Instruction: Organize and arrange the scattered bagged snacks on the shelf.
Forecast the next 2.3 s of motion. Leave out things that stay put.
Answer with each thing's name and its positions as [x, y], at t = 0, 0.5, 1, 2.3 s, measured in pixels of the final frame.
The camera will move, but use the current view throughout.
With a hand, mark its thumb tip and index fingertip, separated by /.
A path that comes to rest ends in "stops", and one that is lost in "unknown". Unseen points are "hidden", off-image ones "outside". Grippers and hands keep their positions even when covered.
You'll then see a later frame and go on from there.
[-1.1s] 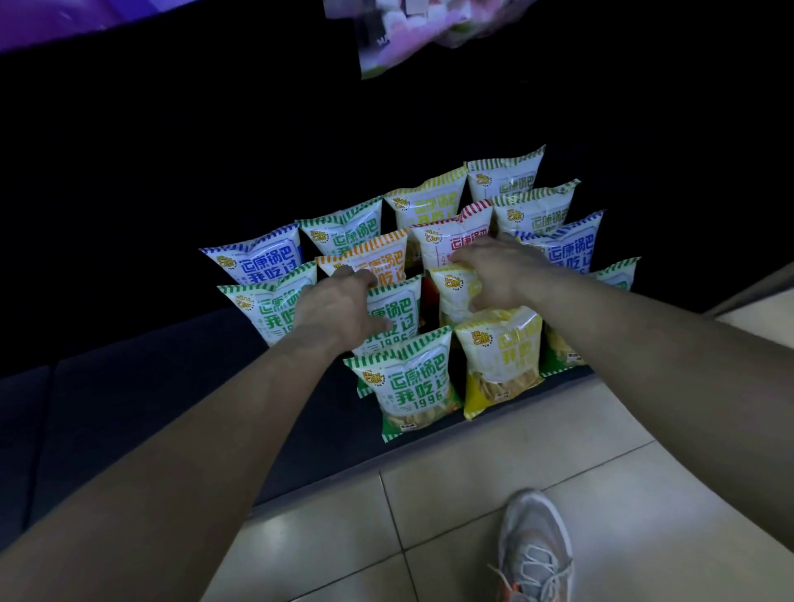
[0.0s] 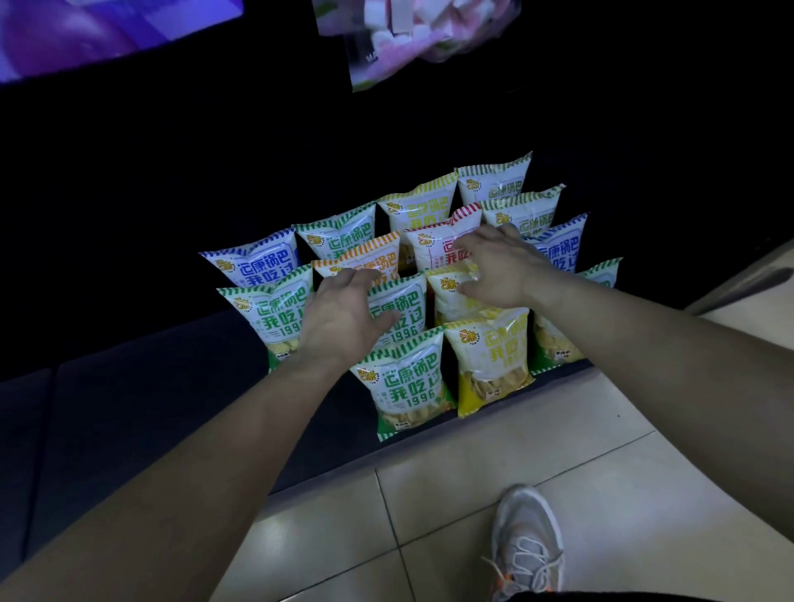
left hand: [402, 308]/[375, 269] [422, 400]/[401, 326] [431, 393]/[412, 317] [373, 265]/[356, 233]
right hand: [459, 288]/[458, 240] [502, 386]/[468, 311] [509, 371]/[478, 305] [432, 244]/[437, 224]

